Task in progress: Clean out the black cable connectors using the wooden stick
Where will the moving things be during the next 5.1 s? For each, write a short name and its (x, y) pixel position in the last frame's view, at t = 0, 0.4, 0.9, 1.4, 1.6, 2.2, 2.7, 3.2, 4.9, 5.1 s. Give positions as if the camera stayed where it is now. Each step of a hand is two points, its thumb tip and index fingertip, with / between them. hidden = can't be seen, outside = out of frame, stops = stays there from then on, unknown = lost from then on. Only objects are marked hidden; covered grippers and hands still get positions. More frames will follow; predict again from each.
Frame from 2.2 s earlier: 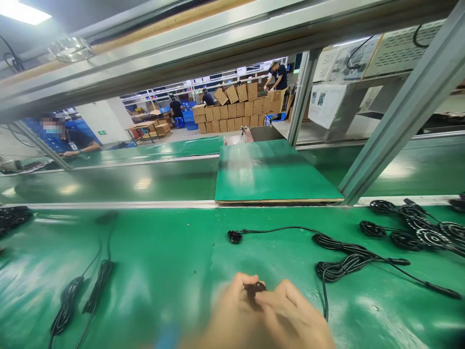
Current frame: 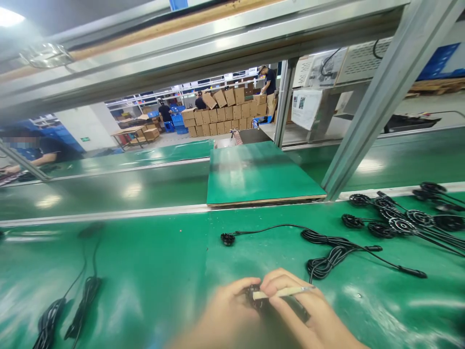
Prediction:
wooden stick: (283, 292) (280, 292) (289, 289) (277, 285) (280, 288) (270, 284) (282, 262) (260, 267) (250, 282) (250, 282)
round black connector with cable: (227, 238) (227, 238) (227, 238) (227, 238) (227, 238) (227, 238) (227, 238) (227, 238) (228, 266) (239, 282)
left hand: (268, 318)/(265, 285) (269, 321)/(264, 286) (265, 316)/(253, 279) (268, 313)/(257, 287) (264, 305)/(256, 287) (266, 319)/(259, 292) (267, 329)/(261, 291) (223, 250)/(216, 231) (241, 284)/(233, 250) (251, 310)/(247, 271)
right hand: (277, 297)/(271, 306) (274, 295)/(264, 302) (277, 288)/(271, 290) (270, 287)/(266, 290) (273, 288)/(267, 292) (266, 287)/(262, 302) (276, 259)/(268, 249) (269, 269)/(260, 266) (288, 275)/(283, 250) (265, 294)/(255, 267)

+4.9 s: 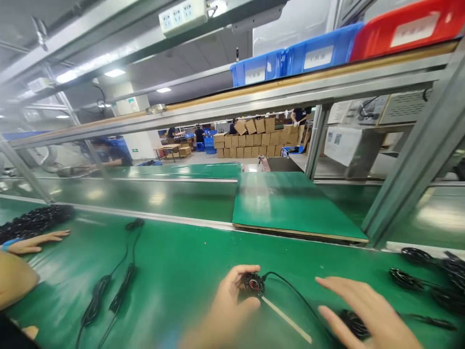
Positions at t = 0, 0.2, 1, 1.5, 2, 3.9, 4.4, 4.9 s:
round black connector with cable: (252, 285) (263, 304) (272, 320) (276, 325) (280, 331) (269, 314) stops
left hand: (265, 306)/(257, 272) (275, 330)/(271, 295) (271, 334)/(278, 308) (288, 348)/(295, 328) (277, 330)/(277, 313) (263, 305)/(272, 299) stops
right hand: (316, 315)/(310, 286) (289, 328)/(279, 295) (290, 347)/(281, 321) outside/(285, 339) (292, 333)/(282, 321) (307, 333)/(292, 332) unknown

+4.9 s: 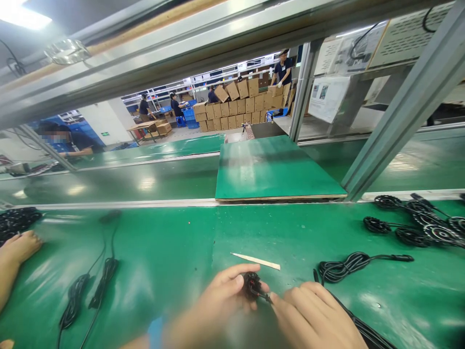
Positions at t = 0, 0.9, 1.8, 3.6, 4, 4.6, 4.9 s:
round black connector with cable: (251, 285) (249, 291) (251, 294) (246, 305) (251, 301) (257, 299) (251, 280)
left hand: (246, 277)/(259, 269) (256, 290)/(263, 290) (261, 295)/(262, 292) (262, 310)/(259, 303) (256, 309)/(261, 303) (262, 310)/(264, 300) (262, 292)/(254, 264)

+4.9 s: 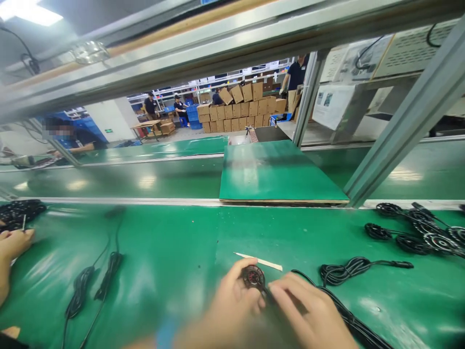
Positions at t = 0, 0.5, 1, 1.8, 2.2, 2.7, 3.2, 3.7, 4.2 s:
wooden stick: (260, 261) (259, 247) (283, 262) (287, 282) (278, 288) (275, 288) (283, 277) (273, 286) (267, 291)
round black connector with cable: (254, 278) (249, 274) (248, 275) (245, 280) (245, 281) stops
left hand: (265, 289)/(257, 263) (255, 279)/(254, 259) (262, 288)/(253, 258) (260, 293)/(250, 269) (257, 289)/(254, 273) (256, 289)/(254, 277) (260, 290)/(255, 280) (262, 286)/(255, 281) (260, 300)/(255, 288)
right hand: (276, 284)/(273, 295) (271, 256)/(267, 260) (276, 269)/(271, 269) (266, 278)/(257, 270) (263, 285)/(254, 281) (258, 284)/(251, 282) (264, 273)/(257, 284) (260, 284)/(251, 283) (254, 285)/(250, 296)

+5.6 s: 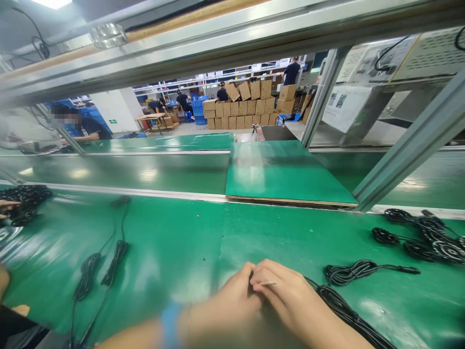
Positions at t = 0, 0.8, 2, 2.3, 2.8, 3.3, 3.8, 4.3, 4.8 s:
wooden stick: (266, 283) (278, 273) (274, 277) (263, 271) (264, 265) (274, 276) (274, 278) (267, 267) (269, 269)
round black connector with cable: (251, 283) (250, 276) (250, 275) (251, 279) (248, 273) stops
left hand: (266, 295)/(263, 289) (265, 287)/(260, 277) (264, 287)/(259, 274) (261, 295)/(261, 281) (263, 286)/(257, 274) (263, 279)/(259, 272) (262, 275)/(256, 267) stops
right hand: (261, 280)/(254, 292) (266, 272)/(259, 276) (270, 280)/(259, 273) (263, 272)/(253, 275) (262, 268)/(252, 270) (266, 275)/(259, 271) (263, 275)/(258, 272) (260, 268)/(256, 271) (262, 270)/(257, 270)

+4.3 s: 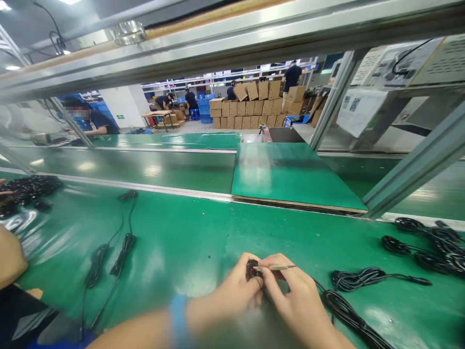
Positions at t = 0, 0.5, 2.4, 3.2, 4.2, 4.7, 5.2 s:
wooden stick: (275, 268) (276, 270) (280, 283) (292, 273) (292, 281) (283, 273) (303, 262)
round black connector with cable: (254, 270) (253, 271) hidden (258, 275) (259, 275) (259, 277) (265, 285)
left hand: (269, 277)/(262, 272) (269, 274)/(261, 270) (301, 278)/(281, 258) (274, 297)/(268, 277) (273, 295)/(268, 274) (274, 293)/(264, 278) (282, 311)/(277, 282)
right hand: (268, 268)/(262, 271) (269, 271)/(264, 270) (279, 289)/(280, 288) (284, 271)/(278, 278) (279, 276)/(275, 279) (272, 270)/(269, 280) (288, 262)/(286, 265)

